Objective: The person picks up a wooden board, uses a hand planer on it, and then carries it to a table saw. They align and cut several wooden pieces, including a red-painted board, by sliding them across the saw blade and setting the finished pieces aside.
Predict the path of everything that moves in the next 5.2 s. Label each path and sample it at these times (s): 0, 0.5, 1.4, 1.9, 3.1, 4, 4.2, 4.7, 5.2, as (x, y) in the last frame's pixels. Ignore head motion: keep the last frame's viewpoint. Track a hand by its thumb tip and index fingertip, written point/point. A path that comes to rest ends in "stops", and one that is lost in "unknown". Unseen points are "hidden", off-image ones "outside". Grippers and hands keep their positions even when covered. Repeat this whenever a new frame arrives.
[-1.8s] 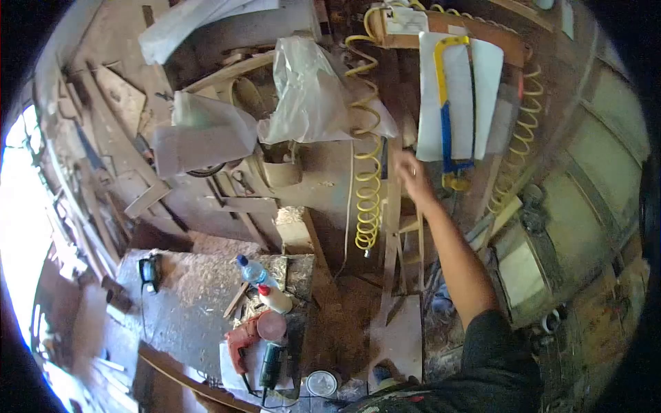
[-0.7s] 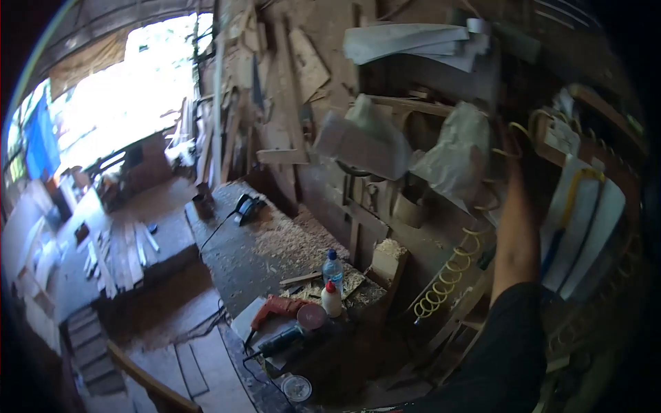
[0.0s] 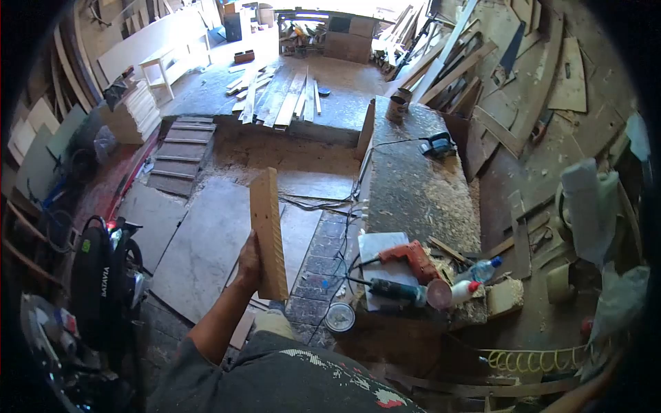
wooden board: (268, 234) (232, 164) (249, 145) (306, 73) (354, 10) stops
left hand: (251, 229)/(271, 236) (223, 161)/(235, 170) (241, 137)/(243, 149) (302, 68)/(303, 74) (354, 11)/(354, 14) (349, 6)/(350, 8) stops
right hand: (592, 313)/(601, 311) (429, 272)/(441, 277) (374, 117)/(375, 112) (356, 78)/(355, 75) (358, 12)/(360, 13) (357, 8)/(358, 10) (354, 10)/(356, 11) (349, 10)/(352, 10) (354, 7)/(355, 9)

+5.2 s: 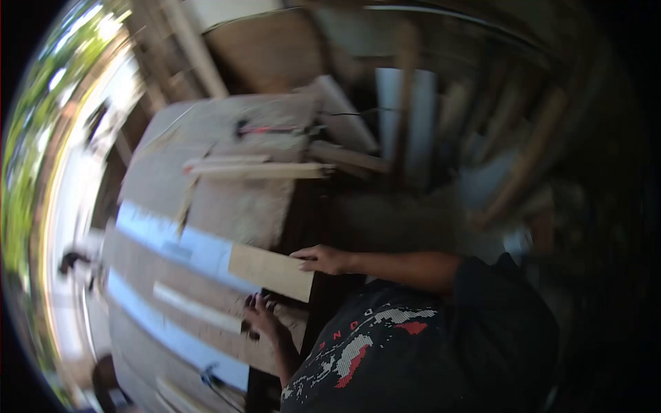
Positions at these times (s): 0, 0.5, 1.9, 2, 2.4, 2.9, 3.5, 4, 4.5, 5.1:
wooden board: (272, 272) (589, 263) (625, 251) (623, 249) (609, 233) stops
blue electric hand planer: (586, 211) (586, 211) (586, 211) (586, 211) (586, 211) (586, 211) (586, 211) (602, 233) (596, 248) (593, 235)
left hand: (258, 296)/(252, 292) (475, 228)/(477, 228) (602, 246)/(603, 243) (603, 243)/(604, 240) (594, 222)/(596, 221) (589, 232)/(589, 230) (587, 234)/(588, 228) (587, 235)/(587, 228) (586, 233)/(587, 227) (582, 234)/(581, 231)
right hand: (299, 269)/(291, 258) (493, 284)/(504, 263) (525, 358)/(521, 357) (548, 354)/(543, 355) (556, 337)/(552, 339) (597, 259)/(595, 259) (590, 208)/(588, 206) (606, 230)/(605, 232) (602, 250)/(601, 252) (598, 235)/(598, 237)

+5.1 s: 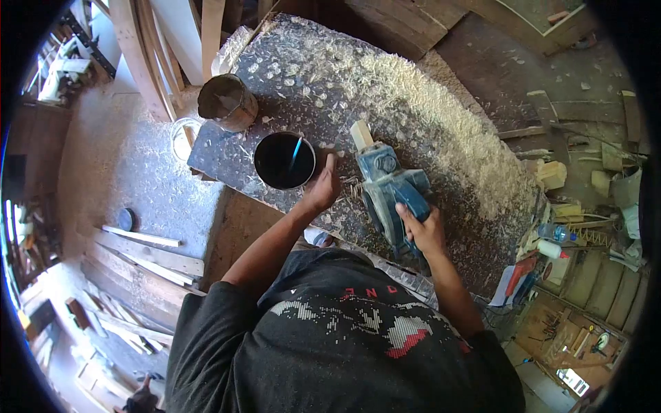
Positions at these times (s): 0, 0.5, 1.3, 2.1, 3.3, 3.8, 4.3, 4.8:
wooden board: (362, 137) (362, 137) (362, 137) (364, 198) (92, 243) (18, 222) hidden hidden
blue electric hand planer: (393, 196) (363, 124) (408, 231) (472, 211) hidden hidden hidden hidden
left hand: (336, 172)/(337, 159) (317, 211)/(323, 202) (339, 199)/(344, 193) (359, 223)/(365, 215) (96, 269)/(88, 257) unknown
right hand: (398, 206)/(403, 217) (360, 99)/(371, 126) (423, 233)/(420, 249) (487, 200)/(485, 203) (144, 60)/(152, 43) (14, 212)/(22, 209) unknown

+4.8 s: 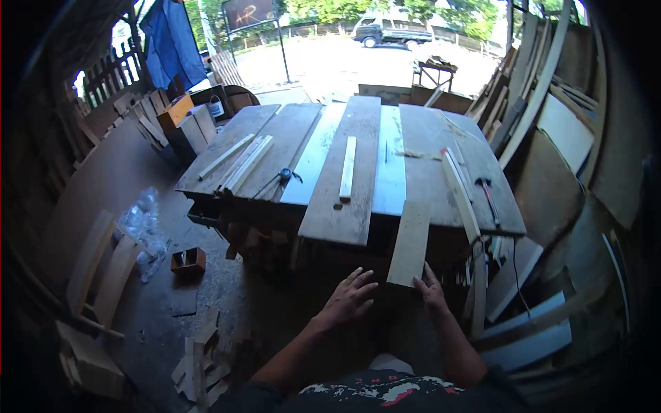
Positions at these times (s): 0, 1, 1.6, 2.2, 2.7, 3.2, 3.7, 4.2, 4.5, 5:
wooden board: (409, 244) (385, 184) (387, 172) (387, 166) (388, 160) (389, 153) (389, 148) (389, 145) (388, 141) (388, 137)
left hand: (371, 302)/(375, 284) (376, 220)/(377, 199) (374, 202)/(379, 187) (373, 192)/(377, 183) (375, 184)/(378, 176) (377, 177)/(378, 169) (377, 172)/(380, 163) (378, 167)/(380, 158) (378, 163)/(380, 154) (378, 157)/(381, 149)
right hand: (415, 278)/(421, 262) (392, 221)/(393, 203) (394, 206)/(394, 191) (393, 199)/(394, 184) (394, 191)/(394, 177) (393, 182)/(395, 169) (394, 174)/(394, 163) (395, 169)/(394, 159) (395, 165)/(394, 155) (395, 159)/(394, 148)

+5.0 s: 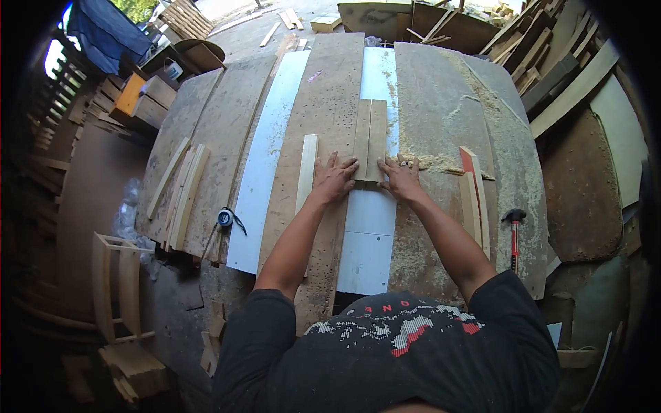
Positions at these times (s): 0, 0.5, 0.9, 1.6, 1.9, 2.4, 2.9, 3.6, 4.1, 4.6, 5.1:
wooden board: (370, 140) (377, 133) (400, 107) (419, 154) (398, 230) (346, 272) (350, 252) (354, 219) (356, 191) (349, 250) (343, 290)
narrow wooden strip: hidden (365, 108) (367, 83) (315, 127) (278, 178) (281, 185) stops
left hand: (352, 184)/(356, 163) (356, 143)/(360, 127) (370, 111)/(365, 99) (306, 162)/(304, 165) (280, 216)/(266, 207) (334, 322)/(344, 286) (337, 304)/(348, 268) (350, 272)/(353, 233) (359, 247)/(357, 206) (345, 305)/(349, 264) (339, 333)/(345, 316)
right hand: (381, 184)/(380, 160) (381, 177)/(381, 153) (410, 144)/(417, 131) (428, 190)/(420, 182) (391, 281)/(395, 259) (340, 322)/(357, 290) (349, 304)/(359, 273) (353, 271)/(363, 244) (356, 244)/(366, 214) (348, 301)/(359, 272) (359, 326)/(361, 294)

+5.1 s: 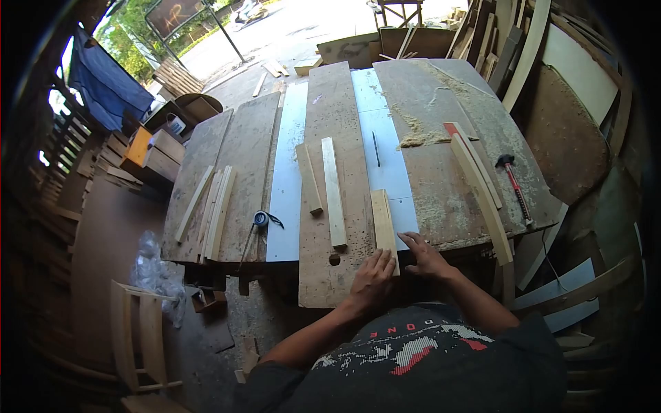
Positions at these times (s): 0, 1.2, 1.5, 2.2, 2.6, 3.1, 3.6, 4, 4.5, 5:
wooden board: (384, 231) (381, 221) (380, 213) (375, 185) (374, 173) (373, 162) (371, 154) (374, 170) (379, 216) (382, 218)
thin wooden offcut: hidden hidden hidden hidden hidden hidden hidden (386, 175) (409, 230) hidden
left hand: (390, 279)/(392, 256) (386, 276)/(385, 243) (384, 267)/(383, 234) (381, 230)/(381, 203) (381, 214)/(379, 190) (378, 200)/(377, 180) (375, 189)/(375, 171) (381, 214)/(378, 188) (394, 255)/(379, 233) (378, 239)/(366, 225)
right hand: (406, 268)/(400, 235) (393, 265)/(391, 237) (391, 265)/(389, 232) (386, 233)/(384, 202) (384, 218)/(383, 189) (388, 197)/(381, 193) (384, 185)/(382, 188) (388, 209)/(389, 205) (423, 267)/(421, 267) (457, 98)/(453, 82)

